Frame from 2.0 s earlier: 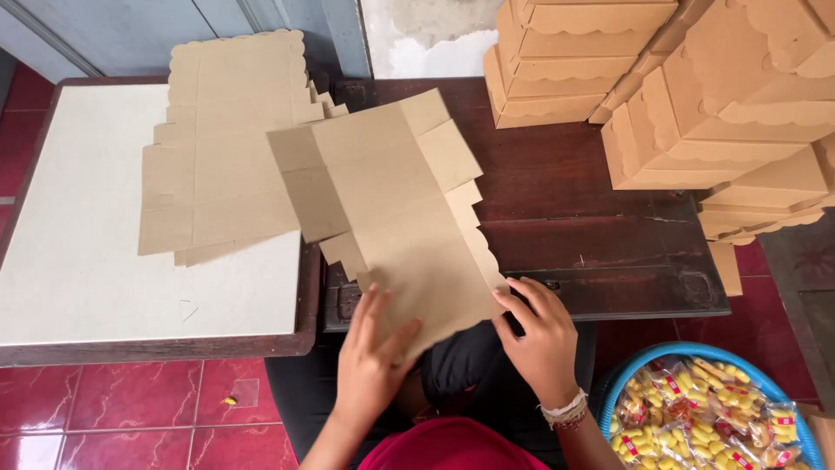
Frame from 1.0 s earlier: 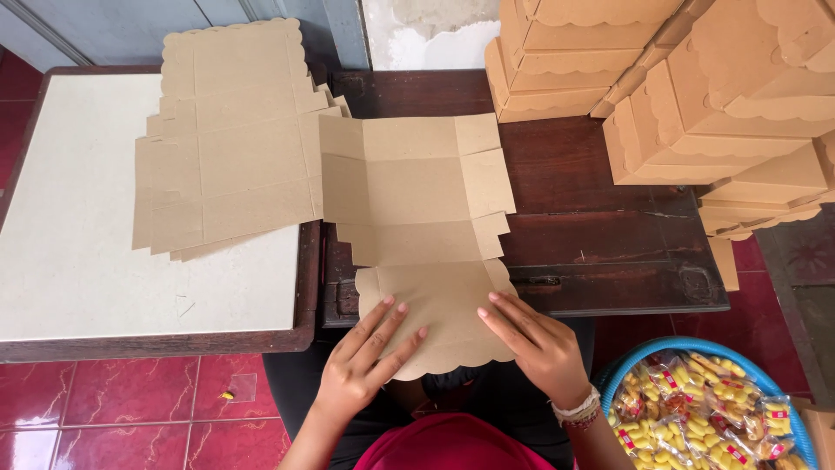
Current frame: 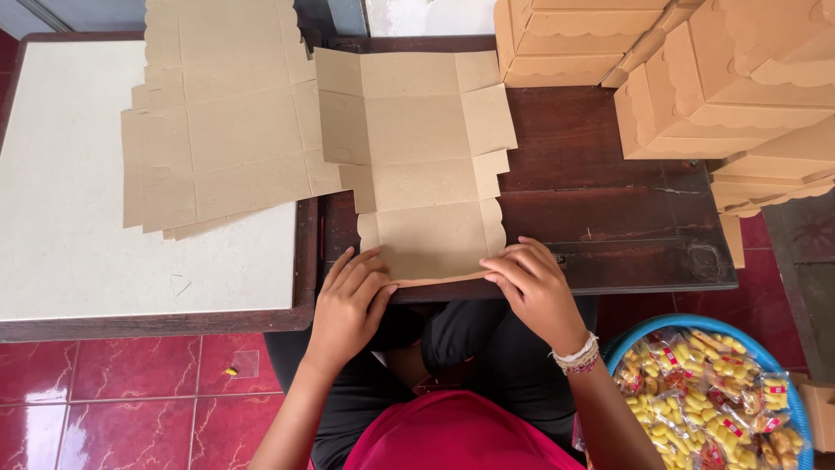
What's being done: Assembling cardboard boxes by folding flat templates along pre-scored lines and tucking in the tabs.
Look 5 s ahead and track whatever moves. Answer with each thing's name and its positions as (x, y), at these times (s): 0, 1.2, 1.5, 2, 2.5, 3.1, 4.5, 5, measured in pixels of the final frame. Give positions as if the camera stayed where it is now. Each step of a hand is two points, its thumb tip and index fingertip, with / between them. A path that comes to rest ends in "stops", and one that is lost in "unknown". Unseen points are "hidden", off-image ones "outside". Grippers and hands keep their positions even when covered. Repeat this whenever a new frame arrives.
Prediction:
brown cardboard box template: (421, 176) (415, 175) (417, 173) (416, 173) (415, 174) (413, 173) (430, 241) (546, 254)
left hand: (398, 284)/(392, 285) (426, 307)/(429, 297) (424, 305)/(427, 297) (400, 305)/(381, 301) (389, 306)/(370, 300) (379, 306)/(366, 290) (337, 349)/(345, 368) (397, 285)/(404, 280)
right hand: (485, 274)/(480, 263) (440, 306)/(426, 285) (430, 301)/(422, 278) (446, 302)/(433, 292) (466, 303)/(453, 287) (484, 303)/(480, 278) (532, 248)/(497, 236) (584, 313)/(569, 309)

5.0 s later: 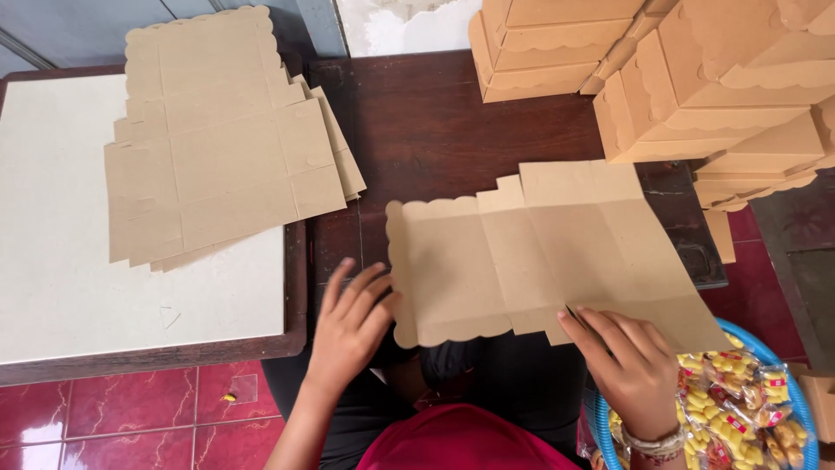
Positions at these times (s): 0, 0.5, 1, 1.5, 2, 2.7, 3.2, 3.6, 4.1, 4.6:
brown cardboard box template: (535, 264) (524, 253) stops
left hand: (389, 304)/(396, 298) (418, 324)/(411, 309) (407, 319)/(412, 306) (411, 297)/(413, 278) (407, 294)/(414, 278) (391, 293)/(410, 284) (389, 292)/(409, 285) (388, 290)/(411, 283) (387, 289)/(414, 281) (382, 294)/(411, 289)
right hand: (577, 320)/(562, 318) (556, 346)/(533, 301) (426, 330)/(425, 309) (426, 302)/(423, 302) (405, 306)/(423, 289) (391, 314)/(425, 286) (388, 319)/(422, 287) (398, 319)/(433, 284) (395, 320)/(429, 283) (386, 318)/(414, 288)

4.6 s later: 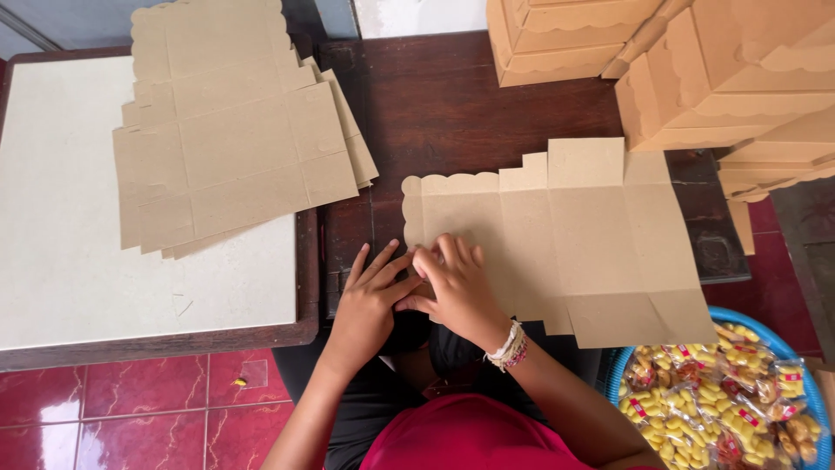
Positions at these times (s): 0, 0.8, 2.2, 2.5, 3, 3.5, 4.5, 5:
brown cardboard box template: (540, 243) (541, 242) (506, 196) (463, 193) (421, 203) stops
left hand: (394, 285)/(424, 280) (407, 302)/(412, 311) (412, 305)/(371, 235) (300, 217)/(295, 181) (380, 150)/(399, 113) (485, 250)/(494, 230) stops
right hand: (398, 309)/(427, 278) (455, 303)/(471, 294) outside (659, 155)/(641, 152) (550, 265)/(545, 228) (553, 252)/(549, 241) (539, 234)/(548, 224) (530, 233)/(554, 220)

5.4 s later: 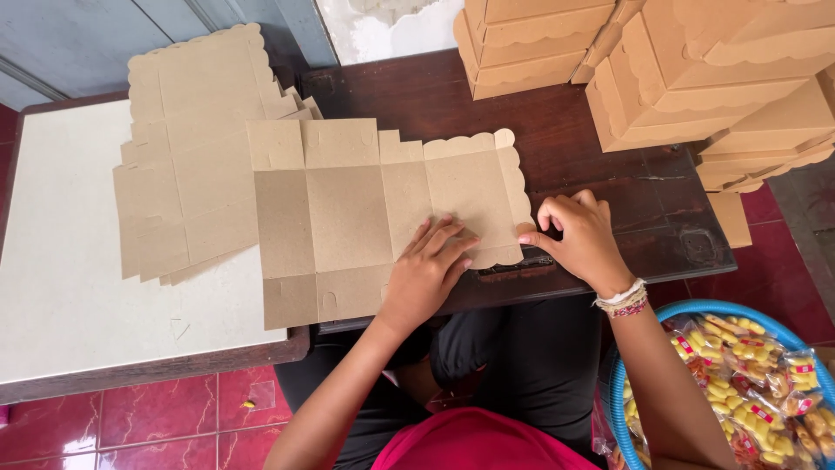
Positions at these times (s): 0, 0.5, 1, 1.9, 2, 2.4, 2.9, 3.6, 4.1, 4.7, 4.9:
brown cardboard box template: (398, 215) (398, 217) (397, 218) (398, 217) (398, 218) (398, 221) (398, 223) (442, 274) (440, 247) (435, 195) (435, 192)
left hand: (468, 260)/(475, 241) (468, 263)/(477, 243) (469, 263)/(474, 237) (464, 262)/(470, 258) (463, 262)/(469, 258) (460, 264)/(466, 261) (463, 256)/(462, 261) (393, 326)/(406, 311) (377, 309)/(390, 300) (393, 262)/(373, 264) (391, 256)/(374, 256)
right hand: (523, 240)/(549, 232) (519, 238)/(548, 230) (528, 231)/(538, 213) (532, 267)/(528, 250) (530, 264)/(528, 241) (511, 274)/(510, 246) (499, 273)/(496, 254) (576, 302)/(585, 263) (504, 299)/(488, 277) (493, 245)/(519, 225) (487, 243)/(516, 218)

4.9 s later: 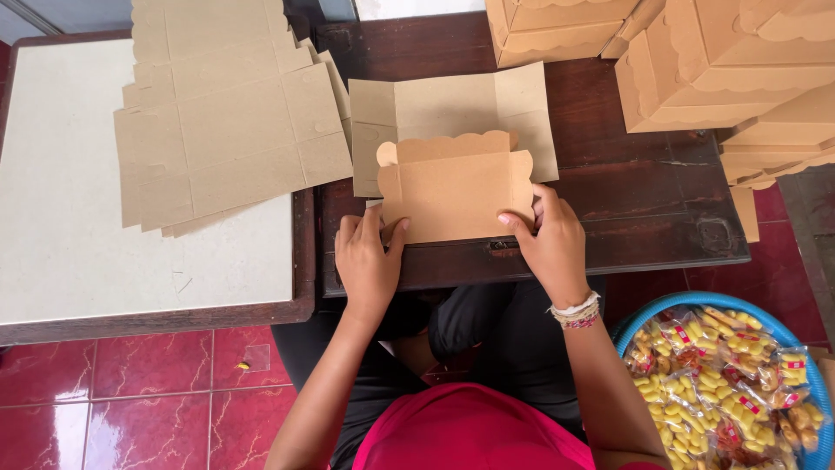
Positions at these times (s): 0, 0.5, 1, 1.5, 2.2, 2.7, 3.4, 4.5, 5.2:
brown cardboard box template: (451, 159) (450, 158) (449, 155) (450, 156) (452, 155) (451, 157) (450, 157) (500, 261) (505, 216)
left hand: (402, 222)/(385, 221) (446, 238)/(378, 189) (440, 238)/(375, 190) (426, 238)/(372, 188) (416, 238)/(374, 189) (416, 240)/(375, 192) (406, 231)/(375, 194) (372, 227)/(358, 181) (410, 299)/(408, 277)
right hand: (501, 216)/(532, 193) (485, 224)/(511, 180) (440, 237)/(466, 172) (483, 231)/(519, 169) (496, 230)/(530, 175) (457, 238)/(486, 168) (435, 232)/(461, 166) (489, 336)/(471, 341) (448, 290)/(446, 284)

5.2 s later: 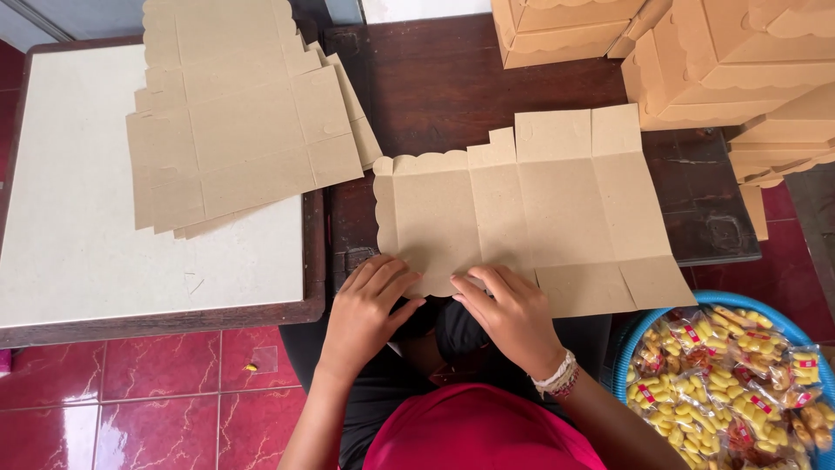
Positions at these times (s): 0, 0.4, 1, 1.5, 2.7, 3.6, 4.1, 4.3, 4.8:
brown cardboard box template: (515, 215) (511, 216) (510, 215) (514, 212) (510, 216) (509, 216) (508, 213) (507, 212) (497, 232)
left hand: (421, 298)/(419, 277) (421, 288)/(413, 280) (407, 266)/(416, 257) (409, 266)/(427, 253) (391, 265)/(410, 241) (414, 264)/(407, 243) (413, 264)/(408, 245) (429, 280)/(418, 253) (404, 305)/(416, 309)
right hand: (459, 289)/(457, 283) (477, 288)/(464, 285) (473, 260)/(476, 256) (469, 270)/(471, 259) (416, 277)/(427, 248) (445, 280)/(467, 226) (465, 275)/(491, 223) (468, 276)/(493, 226) (529, 281)/(523, 238)

